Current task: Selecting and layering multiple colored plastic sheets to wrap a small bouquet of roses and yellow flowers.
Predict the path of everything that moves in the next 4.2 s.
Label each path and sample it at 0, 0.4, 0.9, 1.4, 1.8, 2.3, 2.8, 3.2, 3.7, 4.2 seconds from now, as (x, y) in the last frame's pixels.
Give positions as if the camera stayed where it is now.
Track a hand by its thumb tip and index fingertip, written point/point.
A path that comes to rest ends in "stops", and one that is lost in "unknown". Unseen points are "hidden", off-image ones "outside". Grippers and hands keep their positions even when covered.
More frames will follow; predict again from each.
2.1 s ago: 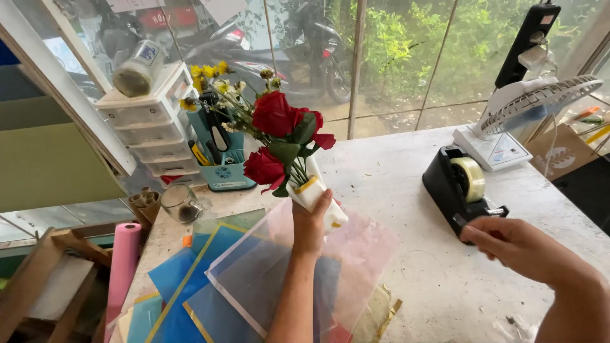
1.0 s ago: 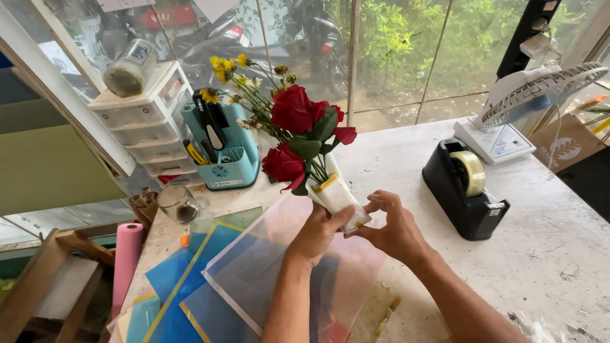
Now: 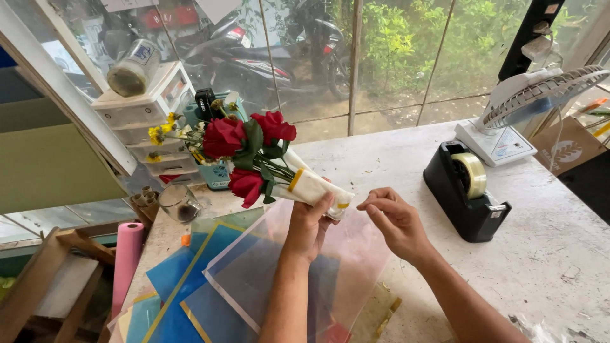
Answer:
bouquet of red roses and yellow flowers: (265, 167) (261, 171) (258, 174) (268, 176) (272, 177) (272, 178) (270, 178) (274, 180) (292, 186) (297, 191)
piece of clear tape: (356, 206) (357, 217) (356, 220) (353, 220) (360, 218) (357, 218) (357, 221) (363, 217) (371, 210) (377, 212)
left hand: (333, 193)/(326, 182) (330, 189)/(326, 178) (324, 192)/(322, 178) (329, 193)/(328, 177) (337, 198)/(327, 179) (336, 197)/(330, 179) (337, 200)/(324, 177) (342, 201)/(328, 175) (343, 202)/(337, 184) (347, 202)/(343, 184)
right hand: (368, 210)/(360, 209) (354, 225)/(352, 200) (357, 220)/(352, 216) (355, 227)/(359, 200) (359, 219)/(363, 209) (352, 222)/(358, 211) (358, 218)/(355, 216) (362, 215)/(362, 213) (370, 208)/(373, 208) (374, 208)/(378, 206)

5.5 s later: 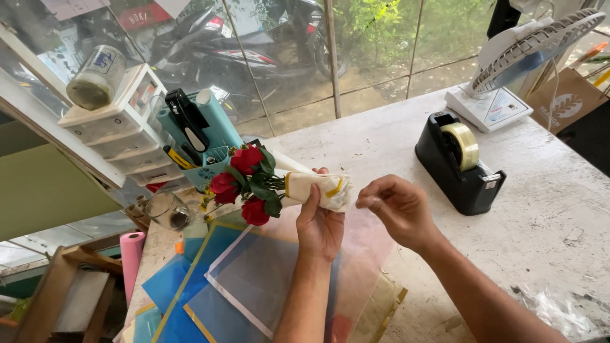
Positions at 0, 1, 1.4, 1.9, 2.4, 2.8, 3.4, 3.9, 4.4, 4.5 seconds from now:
bouquet of red roses and yellow flowers: (268, 185) (263, 188) (270, 191) (277, 188) (275, 187) (267, 188) (256, 192) (267, 186) (274, 186) (277, 186)
piece of clear tape: (356, 203) (340, 207) (347, 209) (356, 210) (352, 205) (348, 210) (349, 216) (347, 205) (355, 207) (358, 204)
left hand: (311, 186)/(314, 170) (302, 184)/(308, 169) (313, 187)/(321, 172) (321, 189)/(327, 171) (323, 188)/(326, 172) (316, 190)/(317, 174) (297, 183)/(303, 167) (311, 188)/(313, 169) (321, 190)/(323, 170) (321, 190)/(327, 171)
right hand: (362, 198)/(363, 195) (344, 212)/(348, 204) (347, 210)/(357, 187) (355, 204)/(361, 181) (346, 204)/(361, 182) (342, 208)/(361, 190) (348, 217)/(348, 217) (343, 207)/(344, 203) (351, 200)/(354, 201) (350, 203)/(357, 192)

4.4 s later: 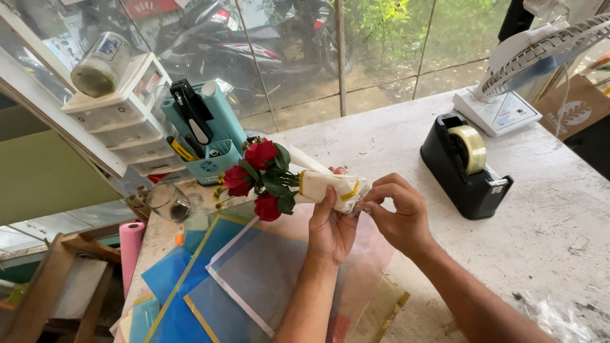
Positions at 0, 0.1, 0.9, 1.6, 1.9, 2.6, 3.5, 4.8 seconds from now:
bouquet of red roses and yellow flowers: (281, 180) (284, 180) (287, 179) (287, 179) (286, 178) (286, 177) (290, 180) (291, 169)
left hand: (329, 187)/(331, 167) (329, 186)/(335, 167) (332, 185)/(339, 167) (335, 190)/(337, 171) (338, 191)/(339, 170) (340, 191)/(340, 169) (344, 190)/(344, 174) (366, 196)/(354, 177)
right hand: (359, 198)/(362, 199) (358, 201)/(366, 190) (360, 203)/(370, 181) (360, 199)/(359, 189) (365, 192)/(367, 183) (364, 195)/(365, 185) (361, 205)/(365, 184) (364, 209)/(378, 187)

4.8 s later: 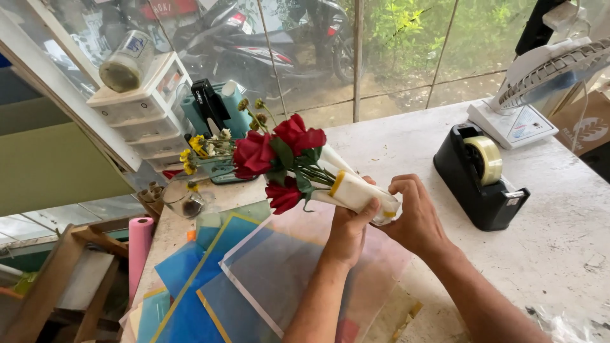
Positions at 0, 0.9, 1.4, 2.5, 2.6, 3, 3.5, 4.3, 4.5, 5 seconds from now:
bouquet of red roses and yellow flowers: (305, 171) (370, 156) (374, 177) (335, 175) (332, 181) (325, 190) (336, 188) (364, 140) (363, 142) (372, 141)
left hand: (379, 201)/(367, 181) (381, 198)/(370, 169) (370, 208)/(361, 193) (287, 189)/(292, 168) (290, 183)/(298, 175) (293, 180)/(299, 187) (289, 181)/(289, 183) (361, 200)/(357, 177) (364, 199)/(354, 173) (373, 206)/(349, 168)
right hand: (375, 214)/(391, 192) (366, 222)/(366, 199) (369, 215)/(375, 209) (366, 215)/(355, 191) (370, 217)/(362, 199) (366, 223)/(354, 193) (363, 237)/(350, 211) (375, 204)/(364, 188) (372, 203)/(360, 189) (353, 226)/(353, 185)

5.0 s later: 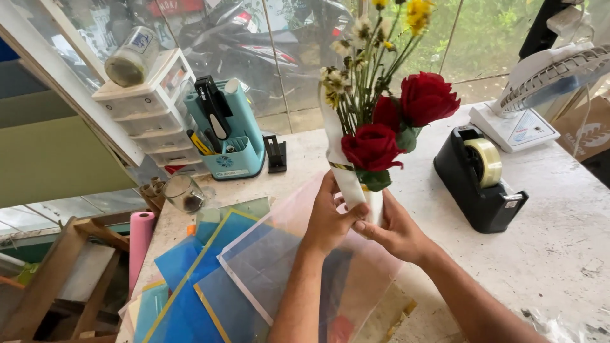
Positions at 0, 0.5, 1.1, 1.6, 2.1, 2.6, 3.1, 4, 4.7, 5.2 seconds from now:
bouquet of red roses and yellow flowers: (374, 143) (383, 132) (381, 156) stops
translucent pink plastic sheet: (317, 257) (317, 257) (320, 254) (326, 227) (342, 206) (347, 207) (336, 181) (375, 170) (323, 150) (365, 230)
left hand: (373, 207)/(350, 169) (333, 177)/(329, 167) (301, 205)/(297, 206) (273, 177)/(282, 186) (281, 178)/(281, 188) (281, 175)/(286, 188) (268, 175)/(280, 177) (301, 181)/(295, 176) (244, 183)/(244, 177) (281, 187)/(272, 173)
right hand: (353, 227)/(354, 186) (375, 205)/(380, 182) (390, 211)/(407, 189) (371, 207)/(384, 169) (391, 186)/(405, 164) (402, 176)/(395, 172) (395, 188)/(405, 162) (372, 200)/(378, 196) (445, 165)/(397, 160) (426, 175)/(383, 174)

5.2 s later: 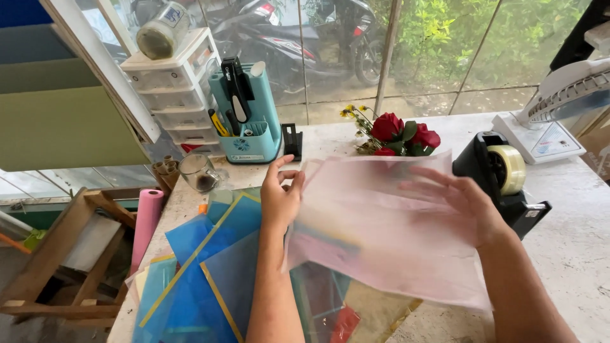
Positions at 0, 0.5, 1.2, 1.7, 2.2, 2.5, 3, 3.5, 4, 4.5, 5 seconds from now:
bouquet of red roses and yellow flowers: (404, 148) (404, 148) (425, 157) (396, 159) (373, 180) (372, 185) (368, 182) (390, 171) (387, 170) (377, 169) (405, 128)
translucent pink plastic sheet: (386, 224) (371, 197) (357, 240) (365, 218) (377, 229) (365, 233) (371, 232) (377, 224) (377, 222) (376, 217) (357, 163)
left hand: (302, 173)/(294, 158) (297, 175)/(293, 167) (289, 199)/(297, 180) (306, 186)/(302, 174) (305, 176)/(283, 172) (318, 189)/(311, 193) (337, 212)/(329, 207) (335, 198)/(335, 193) (356, 201)/(356, 212) (372, 215)/(374, 218) (395, 201)/(384, 162)
right hand: (456, 175)/(408, 170) (447, 171)/(423, 172) (431, 195)/(454, 172) (394, 215)/(405, 175) (367, 215)/(393, 184) (403, 205)/(427, 182) (360, 240)/(385, 199) (380, 213)/(408, 188) (369, 216)/(396, 186) (367, 217)/(390, 183) (370, 207)/(410, 166)

